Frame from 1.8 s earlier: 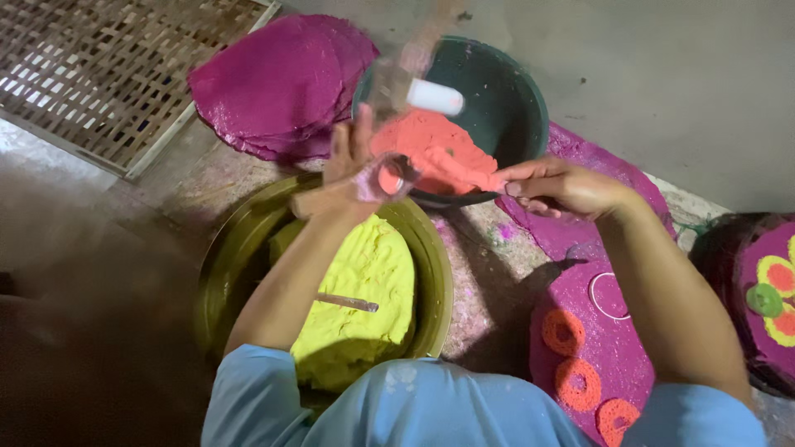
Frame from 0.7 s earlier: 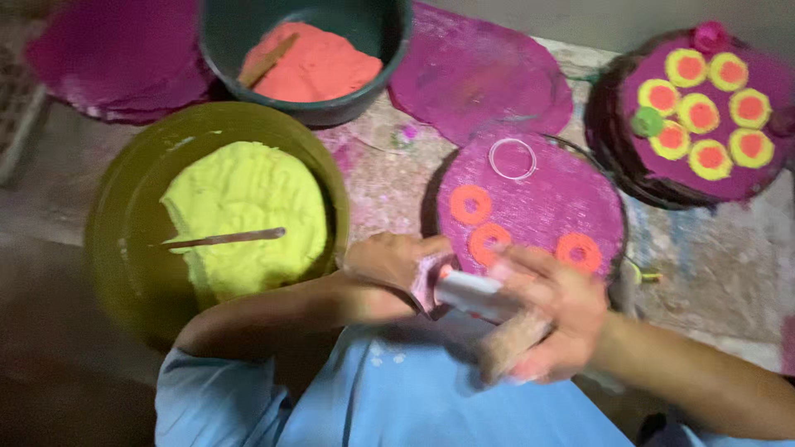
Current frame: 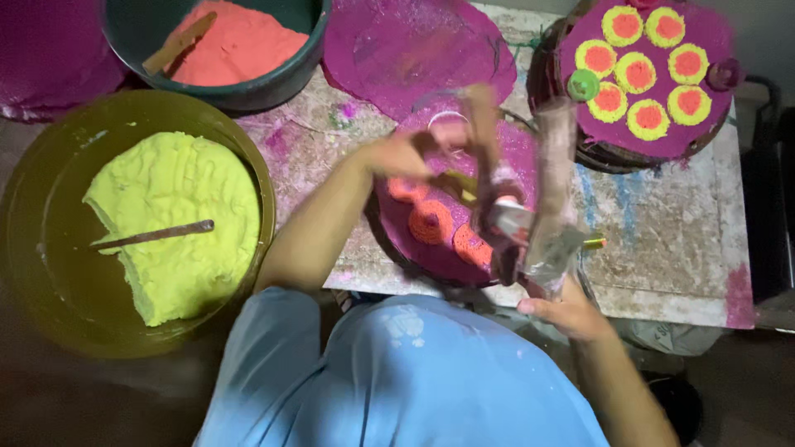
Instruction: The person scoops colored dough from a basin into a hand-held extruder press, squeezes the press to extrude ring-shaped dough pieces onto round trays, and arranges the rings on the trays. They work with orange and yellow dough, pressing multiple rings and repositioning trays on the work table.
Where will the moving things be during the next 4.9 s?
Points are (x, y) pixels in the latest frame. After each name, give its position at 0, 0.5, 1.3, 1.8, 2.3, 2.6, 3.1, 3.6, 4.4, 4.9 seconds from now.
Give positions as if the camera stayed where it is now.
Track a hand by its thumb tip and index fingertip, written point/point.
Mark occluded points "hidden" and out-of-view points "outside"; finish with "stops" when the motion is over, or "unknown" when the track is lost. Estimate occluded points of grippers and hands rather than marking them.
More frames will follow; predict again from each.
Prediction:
wooden dough extruder press: (522, 217) (576, 223) (602, 231) (638, 226) (638, 213) (636, 196) (616, 214) (622, 242) (518, 230) (469, 209)
white plastic guide ring: (448, 130) (448, 130) (448, 130) (448, 130) (448, 130) (448, 130) (433, 187) (463, 236) (455, 234) (455, 234)
round tray with purple liner: (460, 201) (471, 198) (478, 195) stops
orange dough ring: (405, 187) (405, 187) (467, 242) (483, 242) (477, 241) (286, 112) hidden hidden hidden hidden
left hand: (459, 169)/(465, 138) (385, 173)/(387, 164) (466, 271)/(470, 230) (461, 262)/(472, 246) (467, 255)/(468, 238) (240, 105)/(248, 86) (411, 176)/(412, 160) (441, 226)/(433, 223) (439, 183)/(448, 152) (377, 157)/(393, 151)
right hand: (526, 310)/(521, 248) (541, 299)/(550, 267) (554, 296)/(566, 247) (591, 291)/(590, 244) (595, 280)/(593, 233) (592, 263)/(589, 221) (572, 282)/(576, 243) (579, 303)/(578, 267) (578, 251)/(550, 284) (513, 231)/(514, 269)

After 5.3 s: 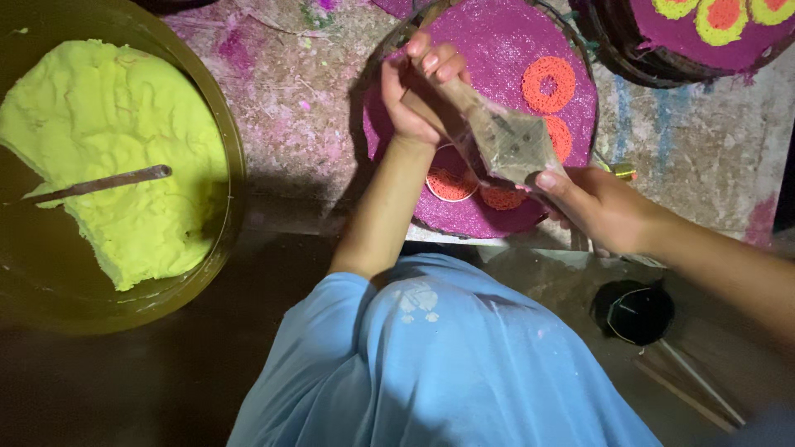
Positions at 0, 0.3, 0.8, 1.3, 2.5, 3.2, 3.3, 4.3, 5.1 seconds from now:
wooden dough extruder press: (499, 143) (470, 140) (529, 114) (653, 125) (412, 89) (413, 86) (413, 90) (514, 39) (670, 177)
white plastic guide ring: (452, 174) (452, 174) (452, 174) (462, 174) (409, 132) (409, 132) (409, 132) (416, 128) (492, 133)
left hand: (390, 59)/(412, 58) (352, 45)/(382, 47) (430, 39)/(475, 31) (457, 208)/(471, 120) (267, 12)/(308, 32) (285, 0)/(316, 23) (284, 4)/(315, 27) (408, 111)/(390, 47) (499, 174)/(552, 74)
right hand: (541, 174)/(544, 206) (510, 172)/(514, 202) (586, 155)/(581, 169) (700, 198)/(610, 174) (460, 107)/(489, 154) (451, 107)/(463, 114) (449, 110)/(461, 118) (540, 85)/(519, 98) (652, 243)/(610, 221)

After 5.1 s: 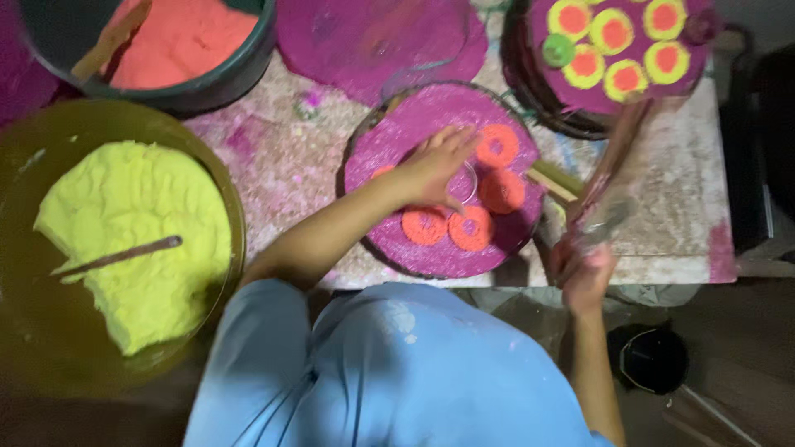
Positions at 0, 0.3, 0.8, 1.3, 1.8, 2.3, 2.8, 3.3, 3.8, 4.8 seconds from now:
wooden dough extruder press: (599, 199) (419, 276) (251, 305) (39, 87) outside outside outside (119, 85) (120, 92) outside
wooden dough spatula: (112, 40) (112, 40) (112, 40) (112, 40) (111, 25) (109, 8) outside (147, 90) (177, 101) (189, 63)
left hand: (464, 213)/(488, 130) (422, 268)/(418, 272) (238, 277)/(239, 306) (117, 167)/(143, 166) outside outside outside (134, 114)/(114, 76) (130, 102)/(83, 52) (15, 18)/outside
right hand: (596, 253)/(565, 242) (469, 318)/(502, 259) (303, 315)/(327, 281) outside outside outside outside (175, 90)/(160, 83) (219, 113)/(172, 95) (211, 97)/(194, 80)

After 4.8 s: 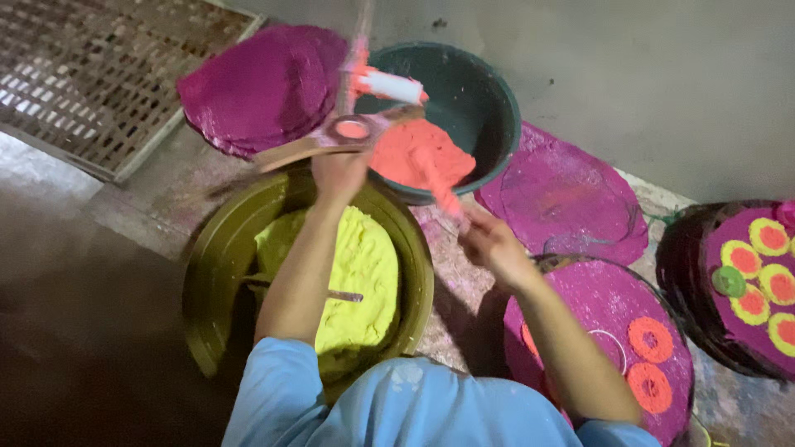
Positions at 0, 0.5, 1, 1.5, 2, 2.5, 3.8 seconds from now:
wooden dough extruder press: (352, 118) (483, 230) (545, 357) (720, 417) (721, 407) (654, 366) (667, 364)
wooden dough spatula: (441, 192) (417, 181) stops
left hand: (373, 138)/(359, 127) (452, 268)/(468, 234) (547, 381)/(561, 347) (661, 312)/(749, 274) (645, 312)/(666, 299) (573, 277)/(595, 278) (596, 275)/(623, 299)
right hand: (461, 229)/(449, 210) (579, 187)/(592, 116) (591, 394)/(609, 371) outside outside (703, 401)/outside (724, 409)/(701, 438)

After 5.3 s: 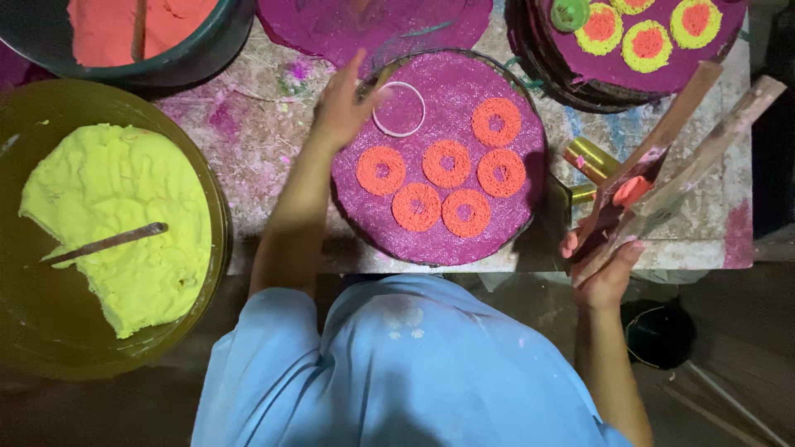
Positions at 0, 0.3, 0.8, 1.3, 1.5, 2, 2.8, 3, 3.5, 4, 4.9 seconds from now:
wooden dough extruder press: (636, 192) (611, 184) (581, 172) (547, 170) (449, 166) (393, 131) (394, 132) (422, 124) (435, 109) (514, 121) (492, 145)
white plastic guide ring: (399, 109) (397, 130) (390, 148) (404, 157) (397, 161) (397, 161) (397, 161) (397, 161) (401, 158) (395, 158) (369, 96)
left hand: (384, 109)/(360, 58) (351, 142)/(347, 116) (386, 180)/(371, 109) (408, 165)/(387, 104) (320, 78)/(399, 56) (270, 71)/(306, 83) (288, 74)/(315, 86) (318, 72)/(341, 83) (376, 102)/(416, 116) (390, 188)/(410, 111) (424, 186)/(455, 84)
right hand: (650, 248)/(600, 213) (625, 237)/(576, 205) (596, 229)/(550, 198) (567, 218)/(518, 215) (501, 183)/(477, 218) (425, 139)/(452, 179) (424, 141)/(441, 158) (451, 133)/(473, 153) (470, 127)/(485, 154) (535, 166)/(507, 176) (500, 216)/(511, 224)

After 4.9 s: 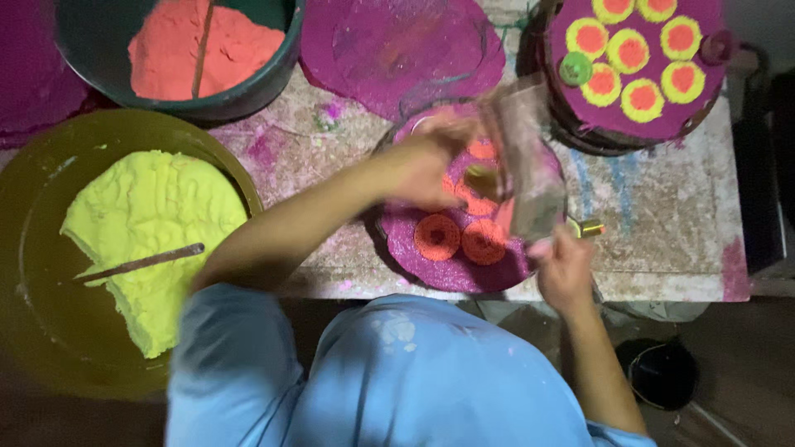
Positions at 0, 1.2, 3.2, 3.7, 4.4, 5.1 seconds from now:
wooden dough extruder press: (522, 180) (95, 101) (167, 44) (164, 92) (144, 69) (115, 40)
wooden dough spatula: (202, 50) hidden (149, 23) (132, 70) (129, 57) (174, 76)
white plastic guide ring: (432, 134) (368, 105) stops
left hand: (461, 214)/(493, 127) (66, 131)/(116, 131) (180, 66)/(175, 38) (176, 97)/(155, 58) (165, 86)/(144, 41) (138, 54)/(94, 13)
right hand: (532, 242)/(538, 251) outside (175, 8)/outside (205, 64)/(177, 47) (187, 51)/(168, 38) (240, 108)/(225, 78)

